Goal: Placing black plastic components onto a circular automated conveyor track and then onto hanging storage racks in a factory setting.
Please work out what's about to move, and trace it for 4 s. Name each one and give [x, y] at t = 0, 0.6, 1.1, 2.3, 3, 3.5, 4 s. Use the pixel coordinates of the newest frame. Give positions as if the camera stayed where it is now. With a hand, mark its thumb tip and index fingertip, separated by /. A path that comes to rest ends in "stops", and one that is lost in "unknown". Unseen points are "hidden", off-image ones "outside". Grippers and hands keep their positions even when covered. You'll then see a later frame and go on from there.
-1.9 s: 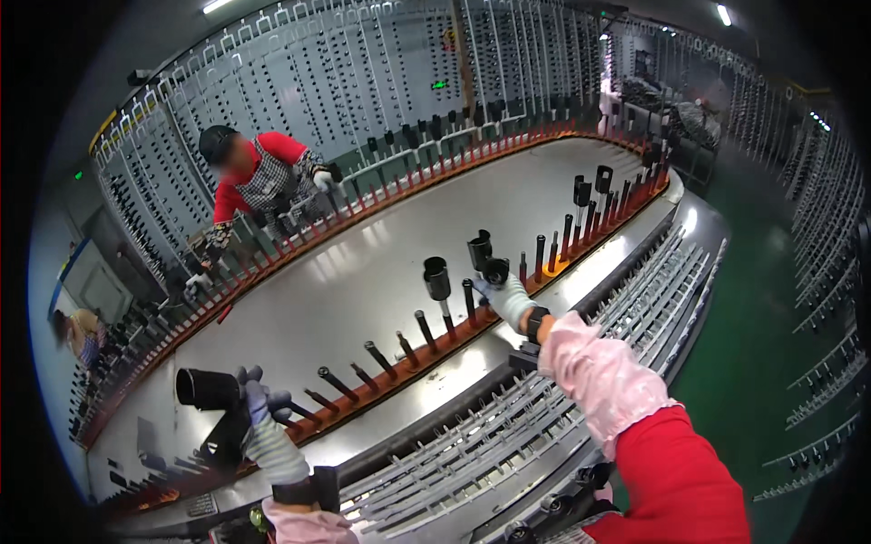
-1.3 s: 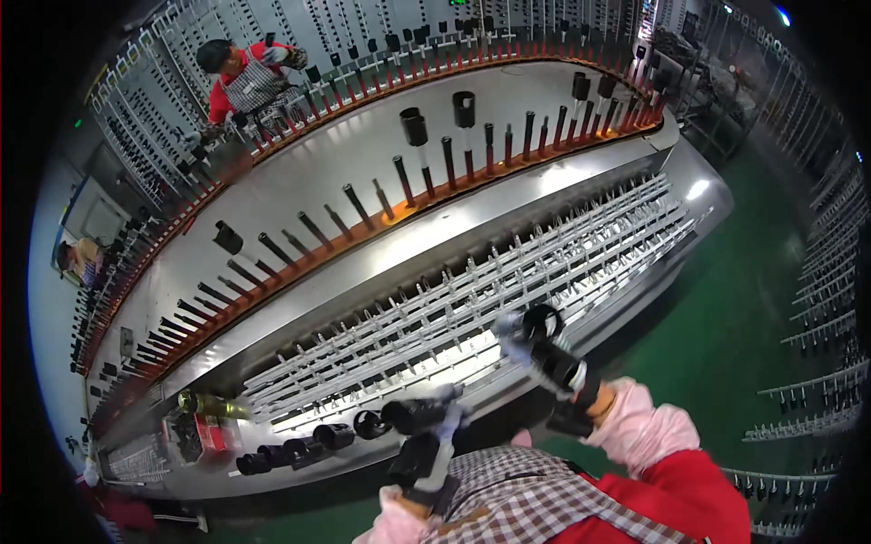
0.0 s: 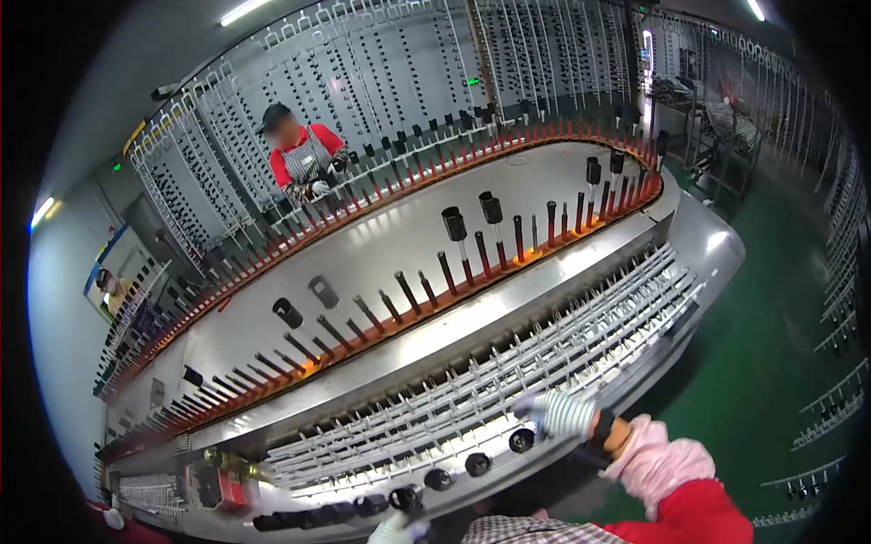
black plastic cup part: [404, 499] hidden hidden [539, 414] [539, 414] hidden hidden
black plastic cup part: hidden [283, 334] [487, 263] [628, 391] [599, 352] [683, 273] hidden
black plastic cup part: hidden hidden hidden [611, 362] [634, 332] [634, 332] hidden
black plastic cup part: hidden [477, 198] [594, 181] [694, 332] [677, 289] [691, 260] [691, 260]
black plastic cup part: hidden hidden [571, 163] [665, 325] [647, 310] stops
black plastic cup part: hidden hidden hidden hidden hidden [615, 167] [530, 184]
black plastic cup part: hidden hidden hidden hidden hidden [633, 166] [681, 170]
black plastic cup part: hidden hidden hidden hidden hidden [652, 160] [674, 151]
left hand: [426, 521]/[426, 512] [316, 332]/[312, 336] [521, 250]/[515, 245] [627, 344]/[620, 345] [629, 344]/[621, 341] [650, 224]/[639, 227] [528, 194]/[520, 198]
right hand: [531, 413]/[522, 408] [482, 217]/[482, 209] [563, 186]/[565, 189] [657, 316]/[646, 325] [671, 306]/[666, 302] [641, 185]/[640, 177] [672, 163]/[671, 162]

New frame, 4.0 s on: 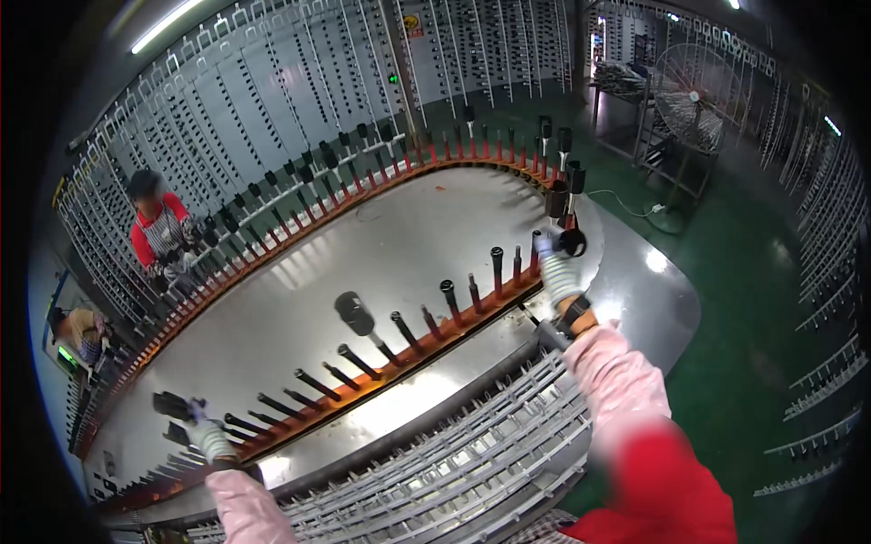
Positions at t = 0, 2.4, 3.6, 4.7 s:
black plastic cup part: [171, 405] [412, 532] [424, 523] [459, 504]
black plastic cup part: [572, 242] [567, 419] stops
black plastic cup part: [555, 201] [538, 438] stops
black plastic cup part: hidden [438, 255] [536, 226] [457, 285]
left hand: [190, 401]/[192, 400] [436, 526]/[426, 523] [451, 515]/[449, 510] [473, 495]/[467, 487]
right hand: [541, 238]/[542, 232] [498, 451]/[489, 433] [520, 229]/[520, 226] [433, 304]/[429, 298]

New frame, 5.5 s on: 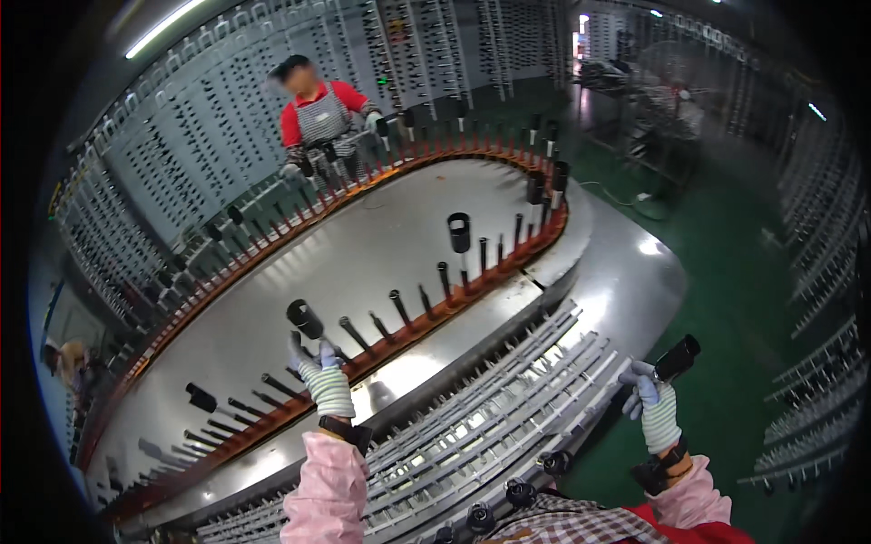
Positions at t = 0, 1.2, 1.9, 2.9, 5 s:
black plastic cup part: [676, 358] [708, 286] [701, 282] [660, 336] hidden
left hand: [321, 341]/[290, 333] [275, 365]/[279, 369] [388, 322]/[371, 312] [642, 399]/[632, 385] unknown
right hand: [645, 375]/[637, 366] [685, 308]/[682, 299] [671, 289]/[668, 281] [624, 360]/[619, 351] outside

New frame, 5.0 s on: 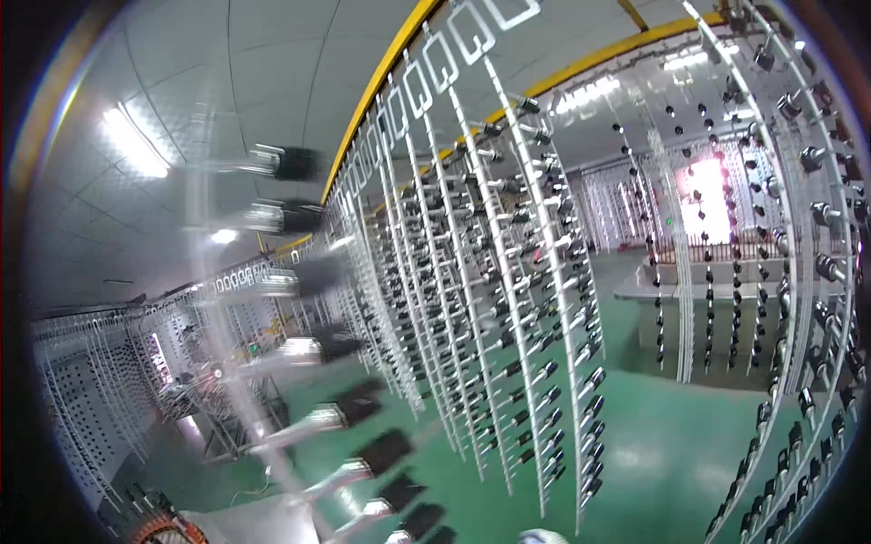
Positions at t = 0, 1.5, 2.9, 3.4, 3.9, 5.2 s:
right hand: [528, 541]/[521, 536] outside unknown

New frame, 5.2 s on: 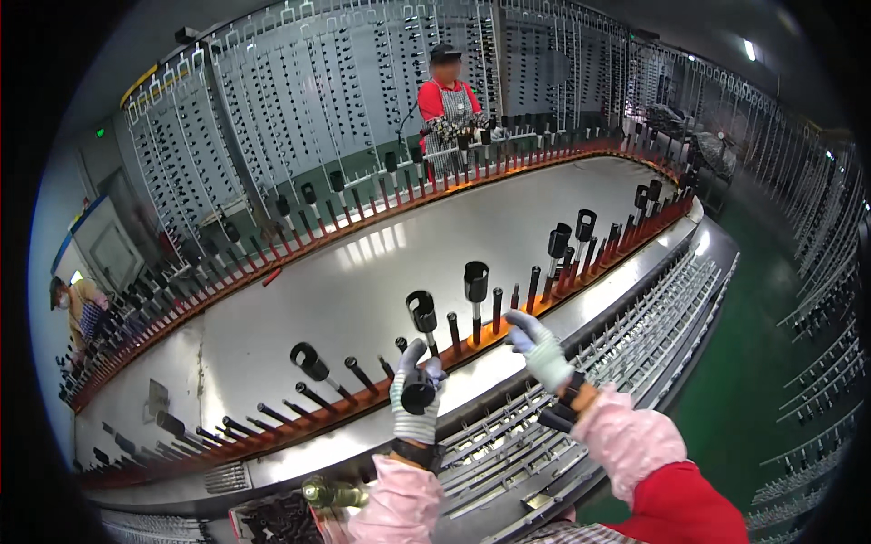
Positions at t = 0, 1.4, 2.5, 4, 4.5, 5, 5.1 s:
black plastic cup part: [418, 392] [591, 525] [609, 431] hidden hidden hidden [631, 425]
black plastic cup part: [422, 311] [596, 488] [722, 313] stops
black plastic cup part: [475, 282] [696, 406] [697, 353] [728, 295] stops
black plastic cup part: hidden [660, 392] [725, 303] stops
black plastic cup part: hidden hidden hidden [651, 204] [681, 225] [698, 210] [717, 263]
black plastic cup part: hidden hidden hidden hidden [570, 245] [753, 258] [735, 303]
black plastic cup part: hidden hidden hidden hidden [669, 203] [688, 194] [707, 247]
left hand: [419, 360]/[417, 344] [609, 472]/[582, 468] [624, 444]/[615, 445] [629, 296]/[626, 297] [570, 243]/[554, 248] [739, 260]/[726, 262] [732, 292]/[721, 296]
right hand: [513, 330]/[510, 315] [658, 409]/[647, 400] [661, 394]/[654, 393] [647, 225]/[645, 221] [672, 225]/[671, 221] [686, 220]/[682, 211] [701, 245]/[699, 244]

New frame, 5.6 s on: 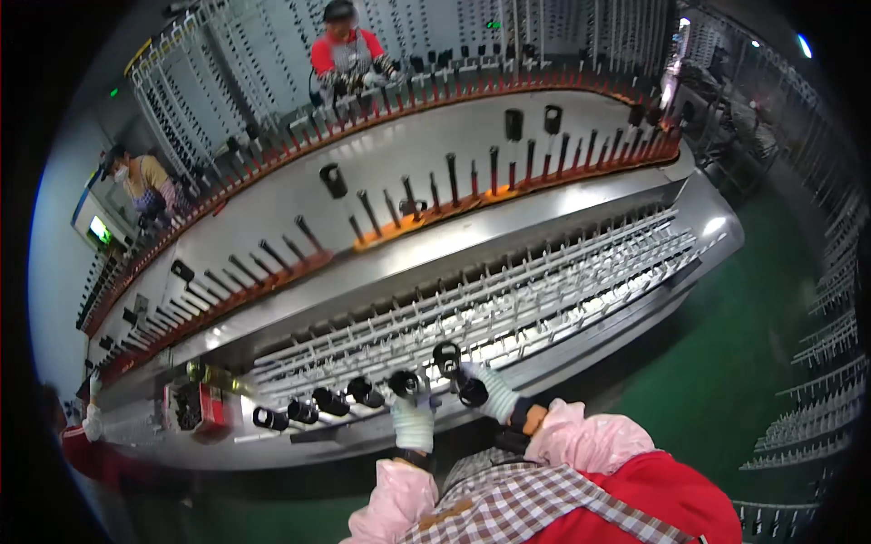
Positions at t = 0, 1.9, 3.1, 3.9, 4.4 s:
black plastic cup part: [471, 392] hidden [560, 321] [560, 321] hidden
black plastic cup part: [404, 384] hidden hidden [526, 315] hidden
black plastic cup part: [448, 359] hidden [542, 326] [542, 326] hidden
black plastic cup part: hidden [513, 164] [604, 339] [577, 311] hidden
black plastic cup part: hidden [534, 136] [604, 300] [636, 270] [636, 270]
black plastic cup part: hidden [568, 129] [649, 281] [631, 266] [645, 278]
left hand: [423, 382]/[424, 384] [536, 158]/[528, 153] [611, 304]/[601, 299] [591, 300]/[585, 294] [652, 296]/[641, 299]
right hand: [464, 371]/[454, 365] [629, 217]/[621, 209] [635, 285]/[628, 275] [641, 280]/[634, 274] [663, 192]/[658, 187]

